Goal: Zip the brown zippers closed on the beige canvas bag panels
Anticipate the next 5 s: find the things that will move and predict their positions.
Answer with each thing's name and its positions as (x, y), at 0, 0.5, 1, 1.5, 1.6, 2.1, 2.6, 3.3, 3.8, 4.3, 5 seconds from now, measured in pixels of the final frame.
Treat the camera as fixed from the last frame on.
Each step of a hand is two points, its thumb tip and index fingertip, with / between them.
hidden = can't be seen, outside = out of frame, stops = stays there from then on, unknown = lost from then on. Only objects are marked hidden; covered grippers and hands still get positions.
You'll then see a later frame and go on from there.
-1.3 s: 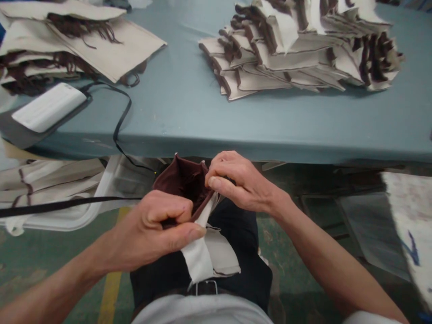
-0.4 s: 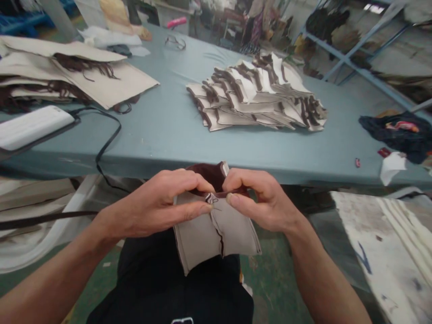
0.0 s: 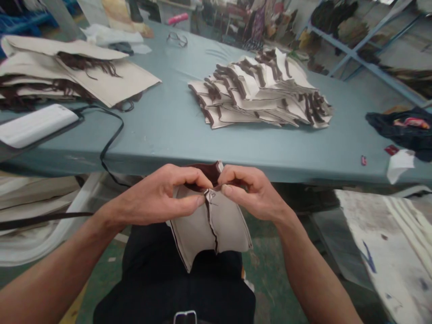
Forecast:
beige canvas bag with brown lining: (211, 221) (198, 216) (193, 230) (193, 224) (194, 223) (195, 222) (199, 224) (193, 229) (189, 227) (191, 208) (197, 215)
left hand: (199, 197)/(211, 199) (196, 199)/(200, 205) (196, 181)/(196, 190) (198, 187)/(202, 192) (198, 186)/(202, 192) (192, 190)/(201, 196) (183, 197)/(205, 201) (189, 201)/(184, 210) (183, 191)/(184, 197) (197, 200)/(179, 210) (172, 193)/(167, 197)
right hand: (221, 189)/(226, 196) (215, 198)/(215, 200) (213, 179)/(209, 186) (212, 195)/(214, 198) (212, 194)/(216, 198) (209, 192)/(213, 197) (203, 193)/(209, 202) (208, 200)/(200, 208) (196, 193)/(194, 201) (196, 198)/(200, 202) (221, 195)/(229, 200)

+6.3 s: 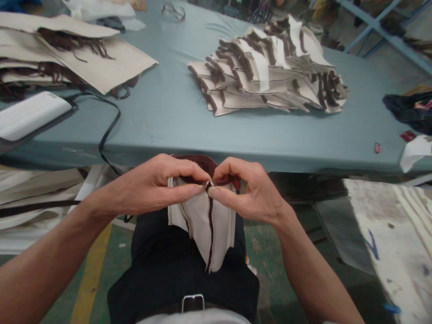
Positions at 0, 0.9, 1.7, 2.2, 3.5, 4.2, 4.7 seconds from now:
beige canvas bag with brown lining: (204, 212) (202, 218) (200, 221) (206, 216) (207, 222) (197, 217) (201, 218)
left hand: (200, 187)/(210, 192) (198, 183)/(198, 194) (194, 192)/(192, 199) (197, 191)/(193, 199) (192, 190)/(187, 194) (186, 191)/(182, 197) (187, 196)/(184, 201)
right hand: (209, 190)/(217, 189) (207, 186)/(217, 191) (205, 189)/(204, 190) (206, 186)/(201, 191) (207, 180)/(203, 183) (198, 191)/(194, 196) (201, 196)/(202, 200)

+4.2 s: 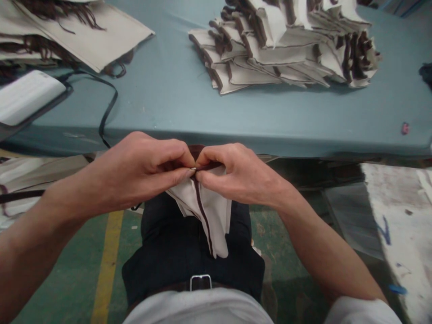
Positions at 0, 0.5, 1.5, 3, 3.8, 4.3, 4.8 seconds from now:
beige canvas bag with brown lining: (203, 200) (206, 201) (201, 204) (212, 200) (211, 202) (214, 206) (234, 199)
left hand: (189, 173)/(186, 180) (190, 178)/(188, 184) (188, 177)/(182, 193) (210, 180)/(201, 191) (206, 177)/(205, 187) (190, 167)/(192, 163) (220, 165)/(222, 170)
right hand: (203, 173)/(198, 179) (206, 178)/(207, 183) (212, 181)/(203, 185) (216, 179)/(218, 185) (214, 177)/(224, 171) (231, 183)/(263, 179) (210, 190)/(253, 169)

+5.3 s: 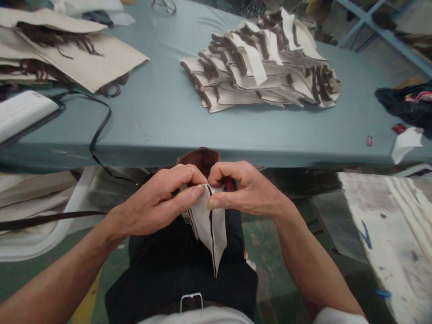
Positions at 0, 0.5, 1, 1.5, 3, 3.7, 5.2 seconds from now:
beige canvas bag with brown lining: (208, 212) (208, 214) (206, 215) (202, 215) (206, 220) (214, 225) (211, 222)
left hand: (202, 187)/(201, 200) (204, 190)/(201, 204) (205, 198)/(201, 205) (199, 194)/(197, 203) (198, 190)/(196, 196) (188, 202)/(207, 202) (197, 196)/(202, 203)
right hand: (196, 210)/(219, 195) (203, 197)/(217, 197) (210, 194)/(217, 196) (206, 193)/(206, 193) (206, 193)/(210, 198) (205, 200)/(207, 201) (216, 198)/(214, 200)

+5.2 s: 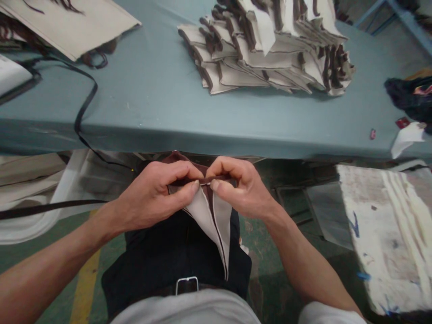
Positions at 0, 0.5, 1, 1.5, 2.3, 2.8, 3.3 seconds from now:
beige canvas bag with brown lining: (209, 212) (206, 212) (206, 213) (207, 212) (212, 225) (211, 225) (210, 220)
left hand: (195, 184)/(200, 191) (196, 182)/(195, 191) (198, 183)/(197, 194) (197, 186)/(198, 190) (207, 188)/(202, 197) (202, 192)/(198, 201) (208, 184)/(202, 191)
right hand: (215, 186)/(213, 188) (212, 184)/(211, 186) (210, 184)/(209, 188) (211, 183)/(212, 188) (206, 183)/(215, 191) (197, 186)/(220, 198) (208, 177)/(219, 192)

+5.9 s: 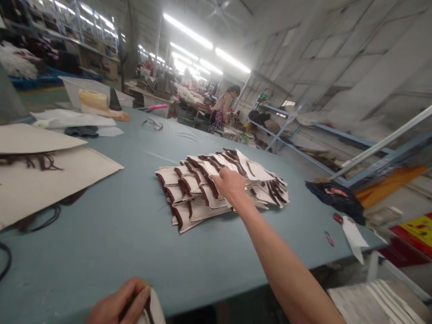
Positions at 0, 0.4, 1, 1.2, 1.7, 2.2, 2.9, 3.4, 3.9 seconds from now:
right hand: (217, 176)/(219, 177) (212, 179)/(217, 188) outside outside unknown

